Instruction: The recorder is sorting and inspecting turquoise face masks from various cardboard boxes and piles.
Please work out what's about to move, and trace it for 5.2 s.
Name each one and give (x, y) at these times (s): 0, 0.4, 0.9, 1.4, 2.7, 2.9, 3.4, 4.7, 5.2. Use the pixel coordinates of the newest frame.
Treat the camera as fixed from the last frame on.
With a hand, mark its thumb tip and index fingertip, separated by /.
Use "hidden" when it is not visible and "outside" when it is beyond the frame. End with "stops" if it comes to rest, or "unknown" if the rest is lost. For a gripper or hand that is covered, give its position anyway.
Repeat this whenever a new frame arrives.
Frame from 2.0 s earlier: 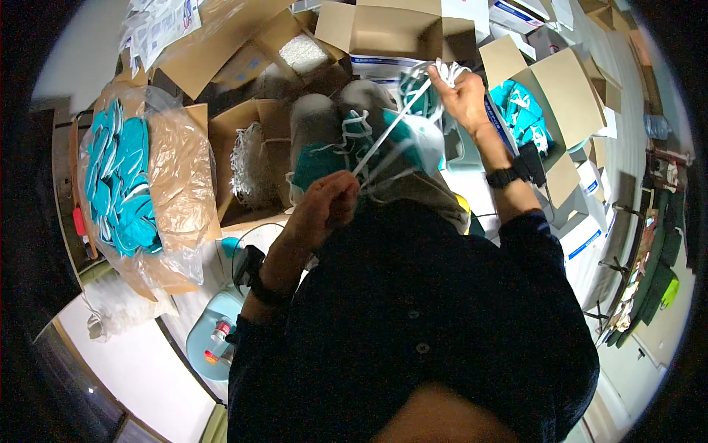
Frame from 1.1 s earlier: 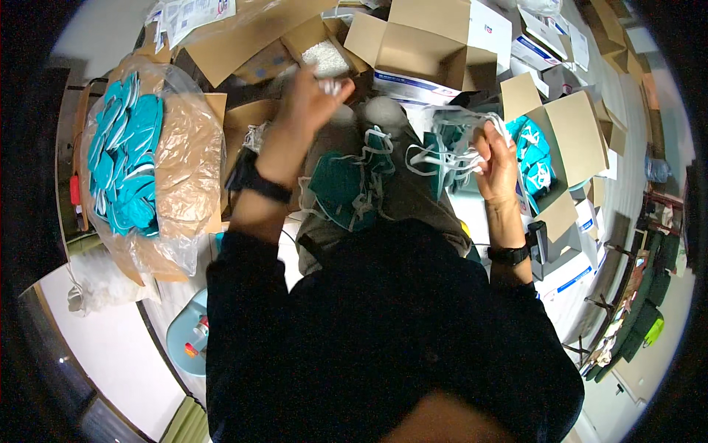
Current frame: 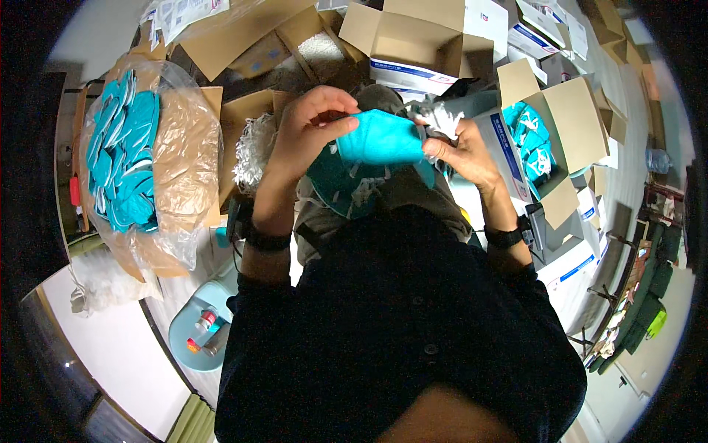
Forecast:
bunch of turquoise masks with white straps: (435, 124) (444, 147) (444, 149) (450, 145) (415, 110) (419, 117) (448, 99) (439, 114) (445, 121)
turquoise face mask: (382, 137) (416, 95) (421, 91) (451, 89) (403, 120) (406, 127) (438, 143) (424, 120) hidden
left hand: (355, 125)/(353, 109) (377, 106)/(365, 91) (410, 123)/(411, 125) (355, 114)/(371, 129) (412, 136)/(409, 156) (405, 153)/(403, 177) (393, 197)/(388, 216) (397, 156)/(405, 142) (372, 131)/(381, 127)
right hand: (421, 144)/(420, 131) (443, 99)/(439, 101) (448, 88)/(440, 89) (468, 93)/(475, 111) (437, 98)/(435, 97) (438, 98)/(436, 92) (470, 87)/(468, 81) (465, 91)/(453, 93) (493, 98)/(476, 109)

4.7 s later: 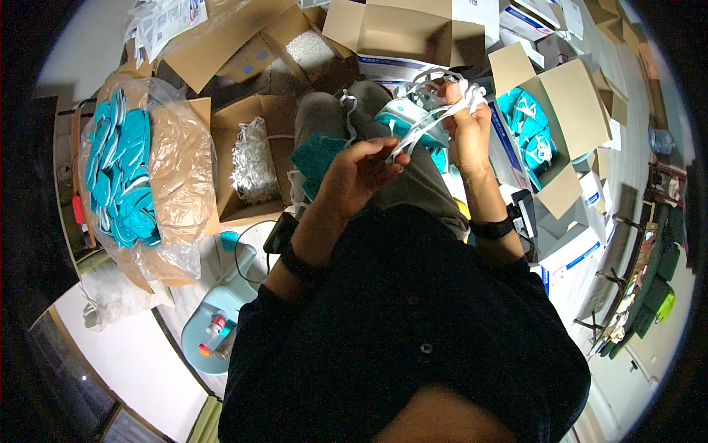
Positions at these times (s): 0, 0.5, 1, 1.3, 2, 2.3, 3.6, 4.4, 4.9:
bunch of turquoise masks with white straps: (426, 111) (433, 118) (436, 130) (424, 139) (421, 131) (432, 154) (438, 150) (431, 126) (439, 116)
turquoise face mask: (315, 159) (315, 159) (315, 159) (320, 156) (334, 110) (397, 111) (388, 135) (374, 114) (390, 115)
left hand: (384, 158)/(392, 143) (360, 132)/(369, 127) (317, 131)/(297, 117) (304, 141)/(294, 131) (321, 136)/(334, 129) (381, 155)/(372, 136) (333, 129)/(352, 161) (409, 142)/(404, 158) (399, 179)/(396, 201)
right hand: (451, 85)/(439, 87) (482, 90)/(465, 103) (472, 113)/(462, 134) (438, 116)/(433, 138) (389, 168)/(394, 136) (404, 140)/(402, 146) (461, 113)/(456, 122) (435, 113)/(421, 113) (466, 86)/(468, 79)

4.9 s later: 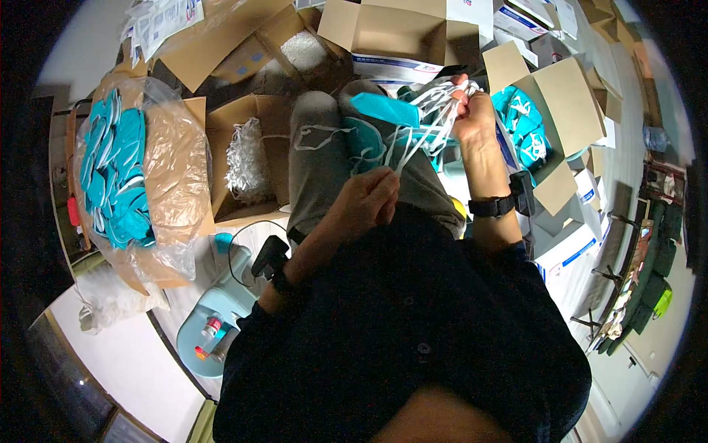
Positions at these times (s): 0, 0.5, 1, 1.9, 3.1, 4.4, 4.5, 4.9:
bunch of turquoise masks with white straps: (434, 113) (444, 108) (420, 115) (445, 152) (437, 141) (412, 121) (409, 112) (425, 109)
turquoise face mask: (386, 110) (395, 123) (365, 111) hidden hidden hidden hidden hidden
turquoise face mask: (364, 144) (364, 144) (363, 146) (361, 148) (410, 88) (373, 94) (370, 99) (383, 135)
left hand: (395, 175)/(392, 196) (373, 192)/(372, 218) (369, 142)/(389, 143) (358, 127)/(360, 114) (389, 129)/(379, 130) (395, 131)/(391, 151) (403, 134)/(399, 154) (375, 188)/(378, 205)
right hand: (460, 83)/(462, 76) (472, 77)/(465, 74) (453, 107)/(441, 85) (478, 124)/(475, 138) (442, 106)/(440, 110) (420, 102)/(414, 95) (427, 96)/(422, 88) (445, 71)/(440, 64)

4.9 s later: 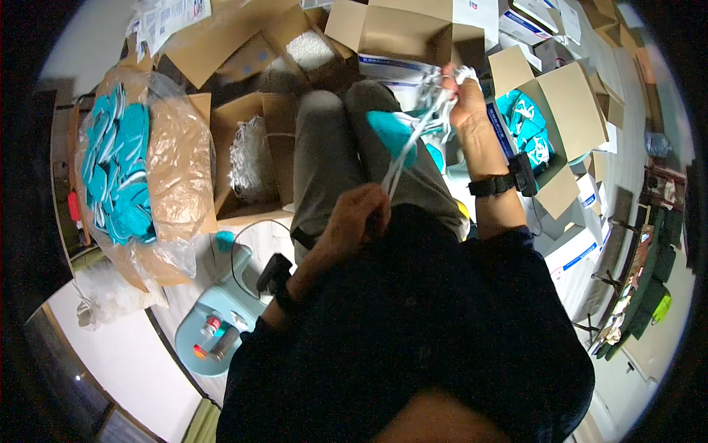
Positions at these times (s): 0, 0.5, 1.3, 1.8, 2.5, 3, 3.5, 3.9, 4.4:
bunch of turquoise masks with white straps: (434, 111) (403, 102) (391, 91) (376, 110) (348, 137) (327, 171) (333, 169) (341, 159) (349, 128)
turquoise face mask: (394, 135) (371, 94) hidden hidden hidden hidden hidden hidden hidden
turquoise face mask: hidden hidden hidden (434, 158) (434, 158) (434, 158) (422, 135) (414, 143) (454, 98)
turquoise face mask: hidden hidden hidden (410, 135) (410, 135) (410, 135) (404, 134) (415, 117) (426, 93)
left hand: (384, 188)/(386, 206) (377, 142)/(388, 137) (358, 95)/(350, 70) (330, 161)/(333, 132) (311, 157)/(305, 150) (299, 191)/(286, 185) (306, 191)/(294, 185) (310, 188)/(297, 180) (321, 149)/(305, 137)
right hand: (455, 74)/(451, 67) (431, 73)/(424, 78) (358, 95)/(360, 95) (312, 174)/(313, 163) (437, 118)/(433, 116) (412, 183)/(415, 175) (404, 140)/(417, 145) (413, 132)/(413, 137) (458, 104)/(454, 106)

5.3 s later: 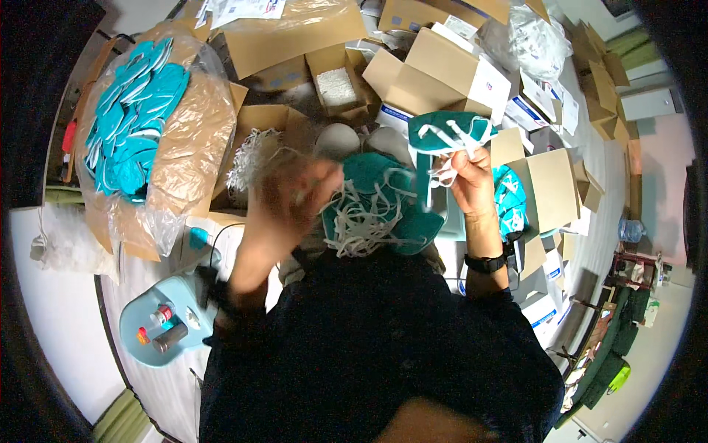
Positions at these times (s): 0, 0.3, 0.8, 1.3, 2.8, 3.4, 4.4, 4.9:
turquoise face mask: (449, 131) (397, 154) (381, 101) (427, 96) (398, 172) (401, 181) hidden hidden
turquoise face mask: (425, 179) (428, 170) (374, 168) (374, 168) (374, 168) (374, 168) (374, 168) (403, 168)
left hand: (345, 195)/(339, 163) (367, 141)/(378, 143) (350, 93)/(354, 85) (386, 127)/(380, 120) (384, 139)/(384, 166) (340, 198)/(336, 218) (353, 86)/(353, 83) (378, 177)/(367, 185)
right hand: (460, 158)/(453, 152) (408, 190)/(406, 177) (412, 209)/(419, 183) (452, 104)/(445, 112) (390, 146)/(390, 150) (417, 121)/(418, 124) (391, 206)/(396, 209) (388, 220)/(392, 231)

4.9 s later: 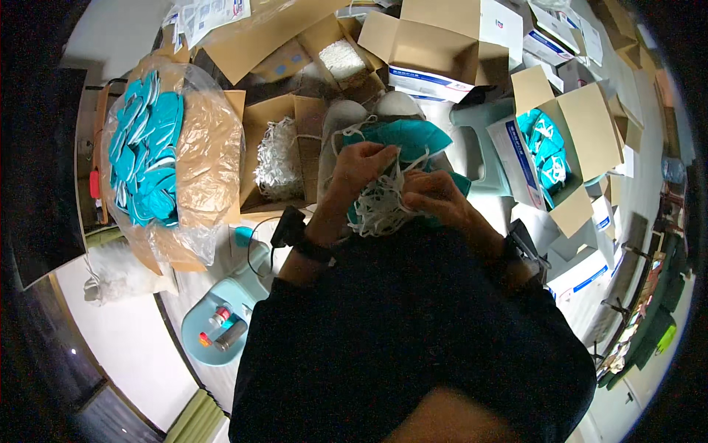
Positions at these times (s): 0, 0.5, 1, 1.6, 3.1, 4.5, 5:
turquoise face mask: (409, 140) (412, 122) (398, 115) (389, 133) (390, 135) (349, 119) (283, 156)
white elastic strap: hidden hidden hidden hidden (424, 110) (380, 152) (410, 151)
left hand: (392, 150)/(384, 159) (386, 129)/(379, 125) (388, 137)/(379, 131) (383, 139)/(377, 136) (338, 145)/(364, 151) (347, 135)/(344, 134) (257, 149)/(267, 147)
right hand: (406, 199)/(414, 208) (409, 185)/(415, 176) (398, 149)/(403, 146) (392, 139)/(396, 139) (401, 128)/(398, 109) (368, 154)/(367, 153) (400, 156)/(397, 150)

